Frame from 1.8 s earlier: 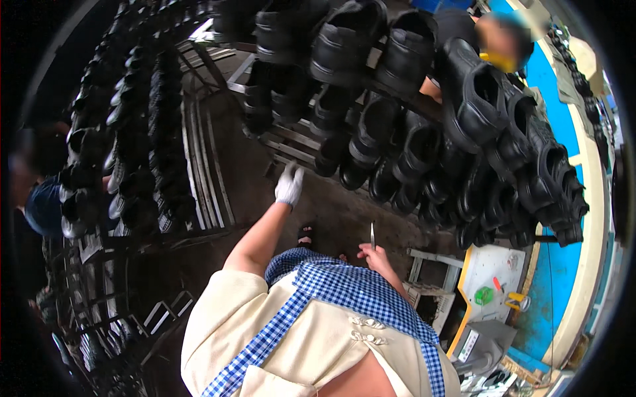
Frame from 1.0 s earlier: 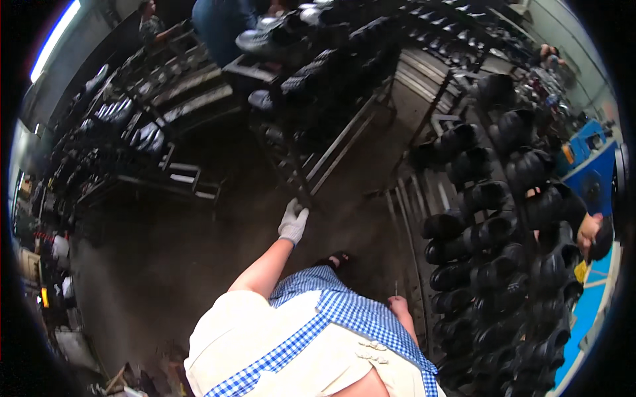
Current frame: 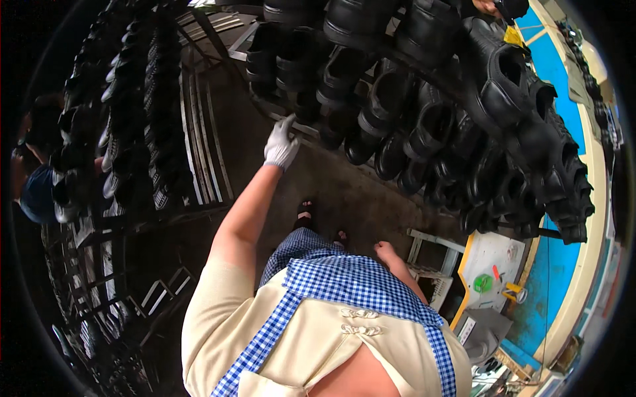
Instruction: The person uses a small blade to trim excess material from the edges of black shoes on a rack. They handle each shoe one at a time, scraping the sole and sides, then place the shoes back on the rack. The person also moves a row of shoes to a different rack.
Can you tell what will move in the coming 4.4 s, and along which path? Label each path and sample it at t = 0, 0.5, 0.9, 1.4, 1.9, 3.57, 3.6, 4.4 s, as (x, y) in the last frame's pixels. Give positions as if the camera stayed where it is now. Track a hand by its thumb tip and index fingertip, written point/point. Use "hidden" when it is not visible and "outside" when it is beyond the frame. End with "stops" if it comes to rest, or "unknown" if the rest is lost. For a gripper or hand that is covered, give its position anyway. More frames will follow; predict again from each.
small trimming blade: (355, 204) (350, 206) (333, 176) hidden hidden (321, 214) (320, 215) hidden
black leather shoe: (305, 105) (308, 119) (299, 192) (291, 194) (303, 214) (287, 246) (288, 246) (253, 207)
left hand: (302, 137)/(295, 117) (303, 134)/(297, 125) (274, 183)/(280, 179) (321, 278)/(323, 262) (264, 225)/(237, 188) (303, 238)/(281, 198) (304, 237)/(282, 198) (187, 190)/(205, 172)
right hand: (373, 246)/(375, 247) (347, 218)/(341, 216) (325, 196)/(320, 173) (357, 210)/(319, 207) (367, 209)/(331, 215) (356, 216)/(335, 216) (357, 216)/(336, 216) (335, 245)/(324, 196)

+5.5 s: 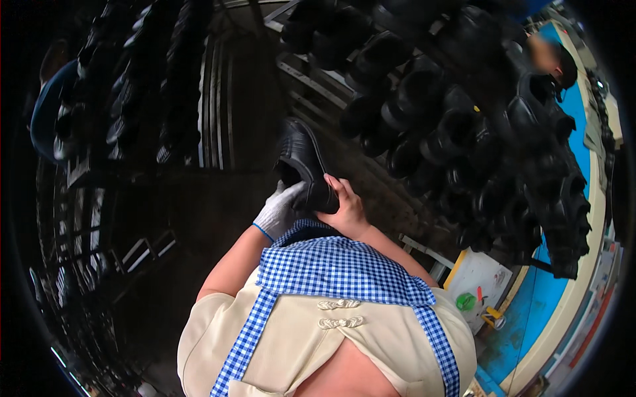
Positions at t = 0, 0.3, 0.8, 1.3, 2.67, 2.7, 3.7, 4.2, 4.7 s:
small trimming blade: hidden (331, 200) (350, 206) hidden (359, 216) (360, 217) (342, 178) hidden hidden
black leather shoe: (305, 167) (307, 120) (329, 101) (329, 101) (329, 101) (329, 101) (299, 88) (285, 130) (314, 186)
left hand: (301, 185)/(299, 174) (290, 141)/(289, 120) (309, 89)/(304, 80) (265, 222)/(260, 221) (267, 200)/(267, 194) (270, 193)/(269, 187) (296, 103)/(283, 98) (302, 204)/(295, 192) (283, 180)/(259, 146)
right hand: (317, 211)/(327, 173) (328, 209)/(339, 181) (346, 214)/(354, 202) (365, 242)/(367, 243) (359, 224)/(361, 224) (359, 226)/(361, 226) (338, 190)/(333, 189) (317, 174)/(306, 179) (361, 199)/(322, 207)

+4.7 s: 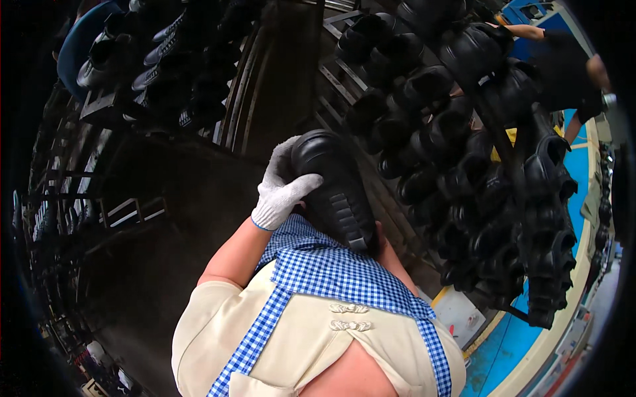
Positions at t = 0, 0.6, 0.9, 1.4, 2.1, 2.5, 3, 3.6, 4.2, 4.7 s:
small trimming blade: hidden (340, 158) (364, 196) (364, 224) hidden hidden hidden hidden hidden hidden
black leather shoe: (336, 191) (319, 112) (327, 98) (344, 95) hidden hidden hidden hidden hidden hidden
metal rack loaded with black shoes: (462, 164) (462, 164) (462, 164) (462, 164) (453, 161) (468, 191) (457, 163) (456, 152) (466, 185) (446, 173)
left hand: (316, 176)/(298, 138) (305, 136)/(300, 123) (318, 86)/(323, 77) (349, 131)/(357, 104) (351, 106)/(355, 110) (376, 135)/(377, 132) (407, 132)/(401, 113) (287, 131)/(289, 132) (406, 112)/(423, 115) (387, 142)/(389, 129)
right hand: (376, 214)/(337, 213) (329, 159)/(323, 163) (349, 196)/(345, 199) (351, 221)/(346, 223) (420, 289)/(413, 289) (499, 313)/(495, 301) (532, 290)/(529, 283) (546, 279)/(543, 272) (532, 301)/(529, 292) (541, 286)/(543, 274)

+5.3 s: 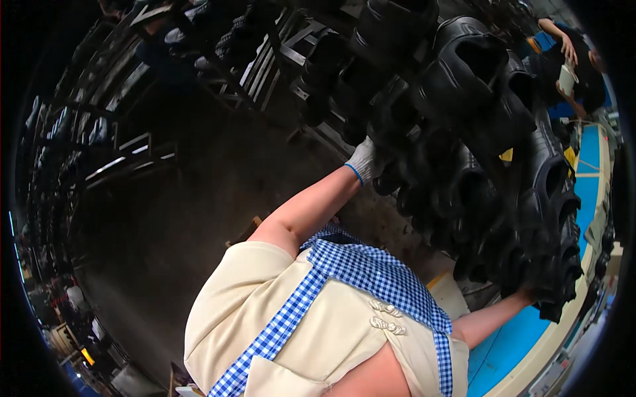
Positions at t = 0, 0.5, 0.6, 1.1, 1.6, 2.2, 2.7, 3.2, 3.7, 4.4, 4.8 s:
metal rack loaded with black shoes: (442, 159) (433, 188) (432, 189) (408, 191) (385, 192) (363, 194) (362, 199) (324, 239) (313, 251) (261, 241) (224, 251)
left hand: (390, 134)/(393, 127) (364, 209)/(359, 180) (358, 214)/(354, 186) (326, 210)/(332, 195) (297, 217)/(298, 208) (260, 243)/(262, 240) (249, 236)/(253, 233) (215, 261)/(224, 257) (195, 308)/(199, 295) (227, 293)/(221, 277) (225, 300)/(217, 291)
right hand: (559, 279)/(562, 266) (557, 293)/(561, 280) (556, 296)/(561, 283) (550, 301)/(554, 289) (540, 294)/(544, 283) (545, 278)/(548, 266) (550, 262)/(553, 250) (555, 228)/(556, 214) (519, 219)/(518, 201) (470, 180)/(469, 176) (425, 193)/(422, 184)

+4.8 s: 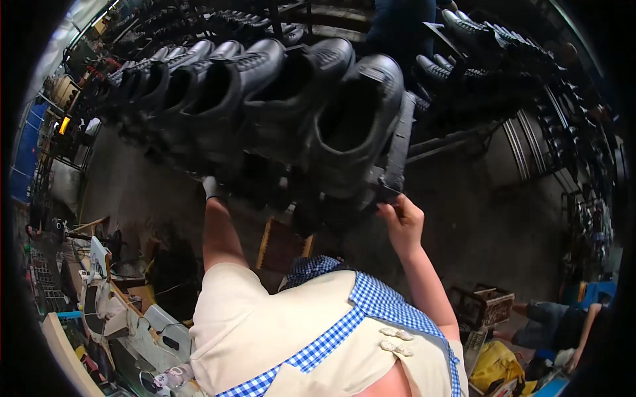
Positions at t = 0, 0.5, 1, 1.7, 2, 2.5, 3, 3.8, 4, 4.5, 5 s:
small trimming blade: hidden (331, 190) (420, 272) (428, 246) (431, 235) (446, 221) (426, 238) hidden hidden hidden (407, 241)
metal rack loaded with black shoes: (253, 139) (225, 134) (251, 156) (251, 156) (251, 156) (251, 156) (251, 156) (198, 124) (180, 135) (156, 146) (155, 140)
left hand: (212, 170)/(216, 163) (272, 210)/(270, 204) (285, 262)/(283, 259) (306, 303)/(299, 304) (300, 296)/(293, 294) (298, 280)/(290, 278) (265, 161)/(230, 163) (216, 135)/(177, 139) (185, 144)/(158, 155) (155, 161)/(137, 175) (258, 181)/(251, 184)
right hand: (382, 205)/(386, 199) (327, 196)/(326, 178) (413, 280)/(414, 282) (428, 220)/(427, 222) (428, 242)/(428, 245) (441, 228)/(440, 229) (424, 246)/(424, 248) (411, 238)/(411, 239) (403, 225)/(402, 227) (401, 230)/(402, 232) (402, 246)/(401, 248)

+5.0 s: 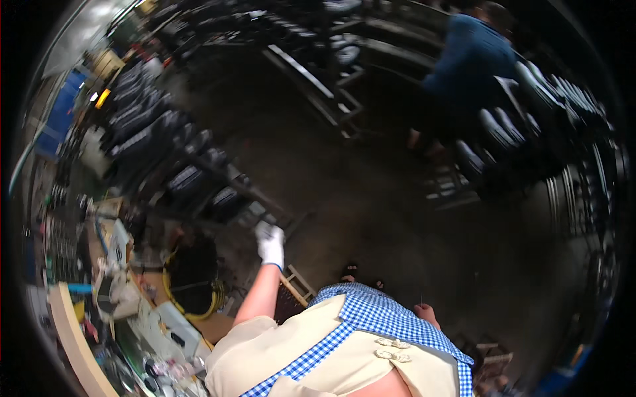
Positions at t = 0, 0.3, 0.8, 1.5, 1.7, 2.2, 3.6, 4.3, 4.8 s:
small trimming blade: (422, 301) (423, 310) (459, 333) (513, 309) (510, 328) (543, 317) (596, 272) hidden hidden
left hand: (278, 231)/(272, 232) (385, 278)/(383, 268) (435, 254)/(433, 248) (518, 232)/(515, 232) (535, 231)/(532, 228) (566, 256)/(563, 252) (609, 236)/(608, 232) (617, 211)/(616, 207) unknown
right hand: (416, 306)/(414, 307) (416, 317)/(414, 319) (454, 332)/(450, 333) (510, 310)/(506, 310) (509, 323)/(505, 323) (542, 315)/(540, 316) (595, 272)/(594, 275) (611, 243)/(609, 243) unknown

